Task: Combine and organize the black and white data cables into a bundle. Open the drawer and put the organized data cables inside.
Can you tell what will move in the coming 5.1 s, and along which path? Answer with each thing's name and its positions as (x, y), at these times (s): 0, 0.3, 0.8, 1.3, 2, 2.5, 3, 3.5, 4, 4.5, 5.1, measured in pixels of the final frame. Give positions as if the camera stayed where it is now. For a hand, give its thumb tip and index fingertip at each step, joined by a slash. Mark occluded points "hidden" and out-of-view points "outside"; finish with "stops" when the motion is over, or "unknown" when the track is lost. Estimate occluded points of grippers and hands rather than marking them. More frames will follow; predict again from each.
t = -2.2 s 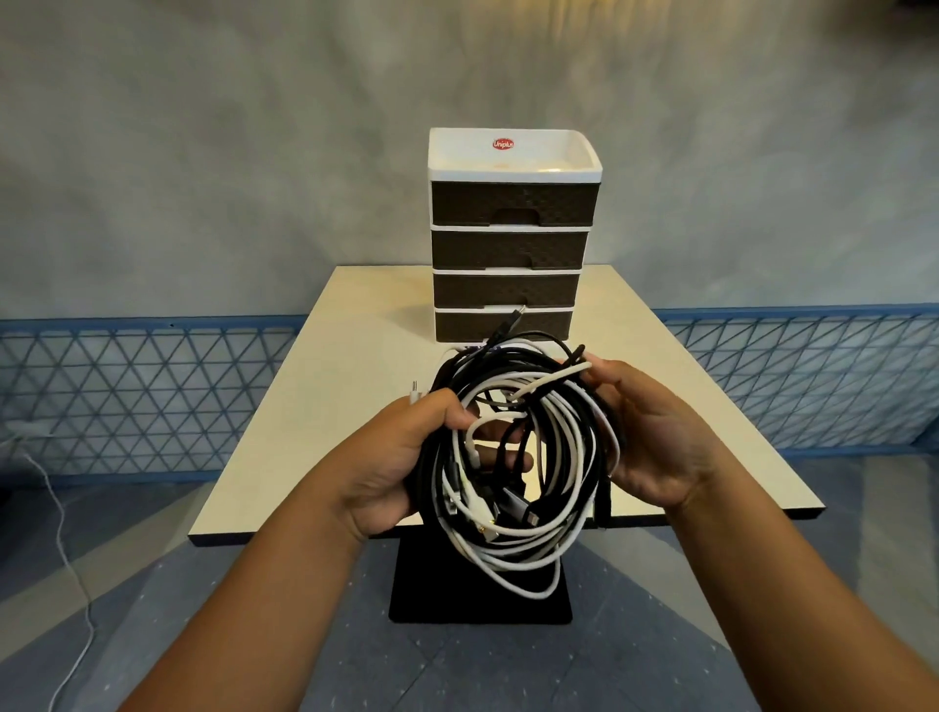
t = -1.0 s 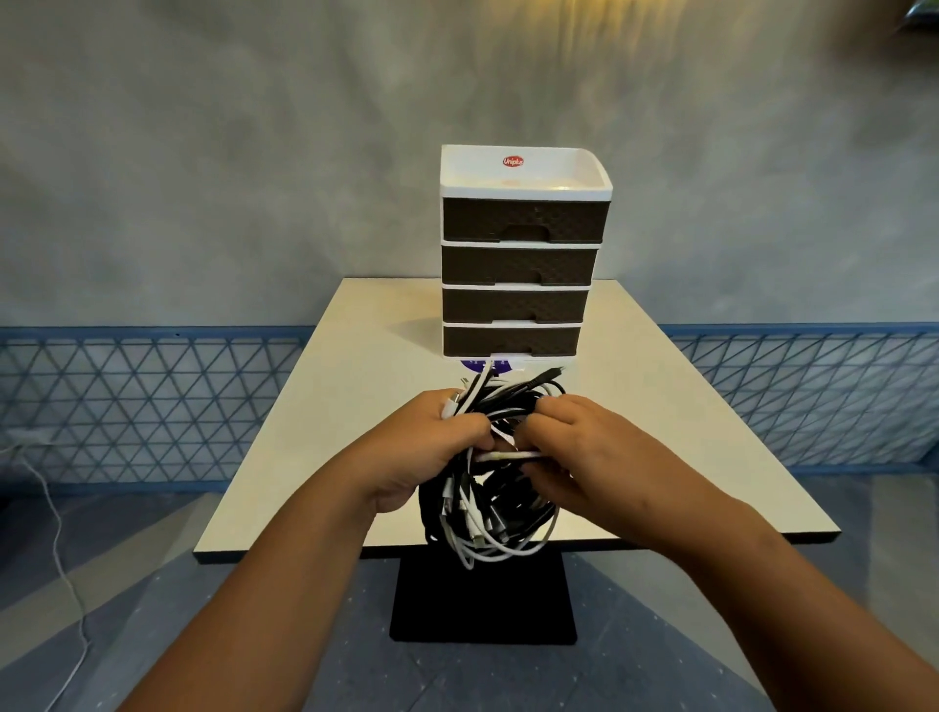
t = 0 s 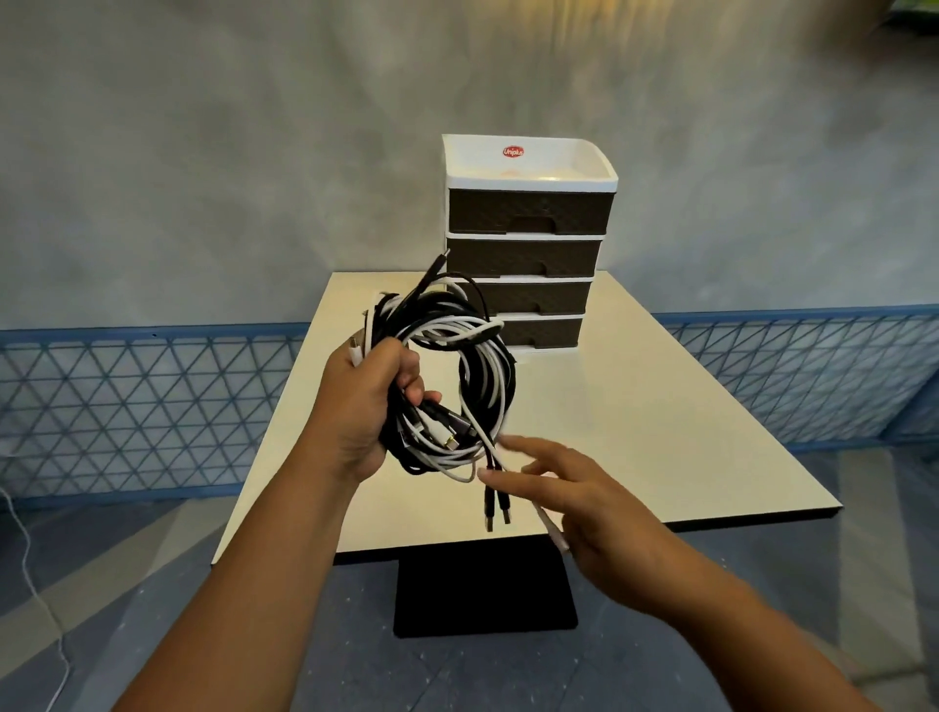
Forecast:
coiled bundle of black and white cables: (443, 379) (451, 393) (512, 426) (538, 444) stops
brown woven-pattern plastic drawer: (519, 297) (519, 297) (519, 297) (519, 297) (519, 297) (519, 297) (519, 297) (519, 297) (519, 297) (521, 300) (535, 335)
left hand: (411, 357)/(404, 379) (417, 375)/(413, 385) (484, 404)/(476, 419) (525, 417)/(519, 419) (518, 424)/(474, 411) (518, 401)/(495, 381) (514, 420)/(493, 398) (510, 399)/(490, 381) (525, 296)/(504, 265) (522, 235)/(515, 166) (522, 234)/(515, 169)
right hand: (575, 516)/(478, 479) (528, 412)/(545, 360) (517, 432)/(531, 418) (557, 435)/(559, 421) (562, 424)/(569, 417) (570, 408)/(585, 396) (560, 417)/(560, 410) (564, 397)/(562, 395) (551, 336)/(540, 347) (518, 297)/(510, 299) (536, 325)/(523, 328)

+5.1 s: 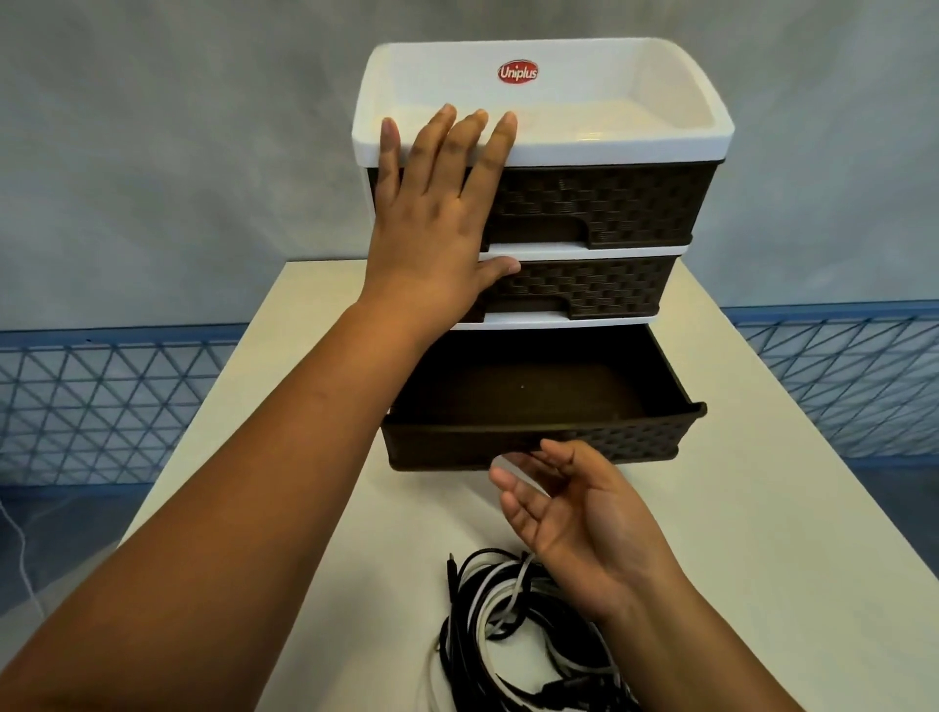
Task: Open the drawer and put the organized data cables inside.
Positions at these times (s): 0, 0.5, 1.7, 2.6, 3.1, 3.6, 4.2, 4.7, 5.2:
coiled bundle of black and white cables: (525, 639) (525, 639) (538, 672) (566, 373) (550, 388) (531, 379) (545, 380) (555, 372) (551, 378)
left hand: (519, 249)/(502, 116) (470, 373)/(440, 332) (501, 654)/(508, 638) (530, 344)/(525, 362) (513, 357)/(518, 388) (508, 333)/(485, 355) (518, 400)/(513, 343) (526, 403)/(515, 362) (442, 440)/(377, 364)
right hand: (535, 444)/(514, 436) (612, 514)/(596, 503) (574, 666)/(578, 643) (584, 335)/(585, 371) (559, 360)/(556, 390) (548, 347)/(545, 368) (568, 347)/(587, 339) (602, 392)/(594, 370) (675, 426)/(705, 370)

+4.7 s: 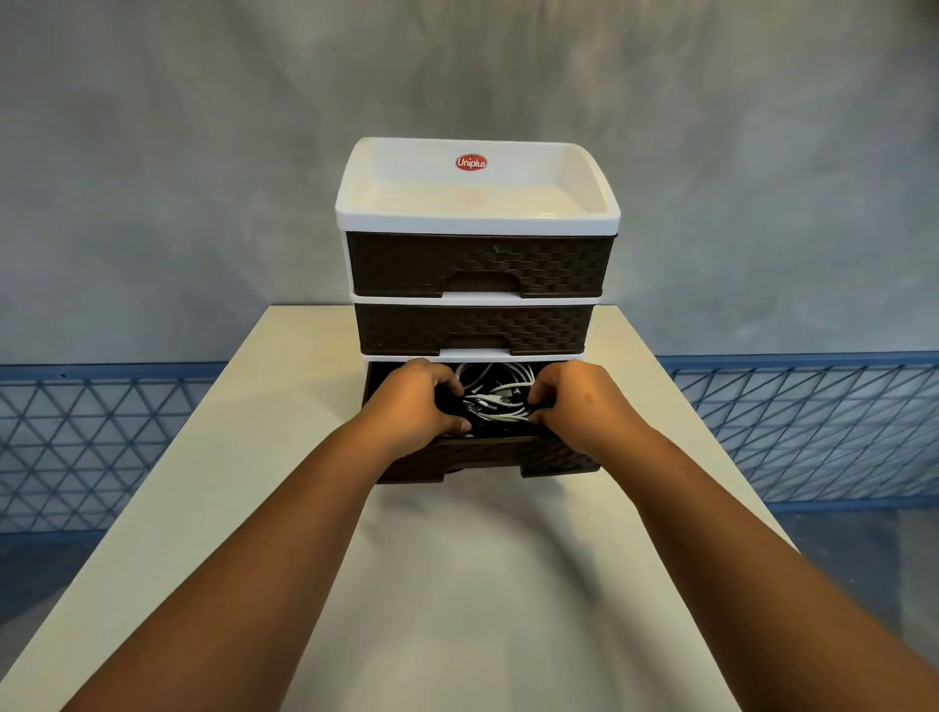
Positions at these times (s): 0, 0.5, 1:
coiled bundle of black and white cables: (496, 396) (490, 400) (482, 381)
brown woven-pattern plastic drawer: (483, 454) (485, 455) (475, 415)
left hand: (471, 423)/(464, 389) (397, 449)/(346, 387) (387, 411)/(355, 378)
right hand: (534, 413)/(529, 396) (585, 437)/(612, 395) (565, 408)/(588, 381)

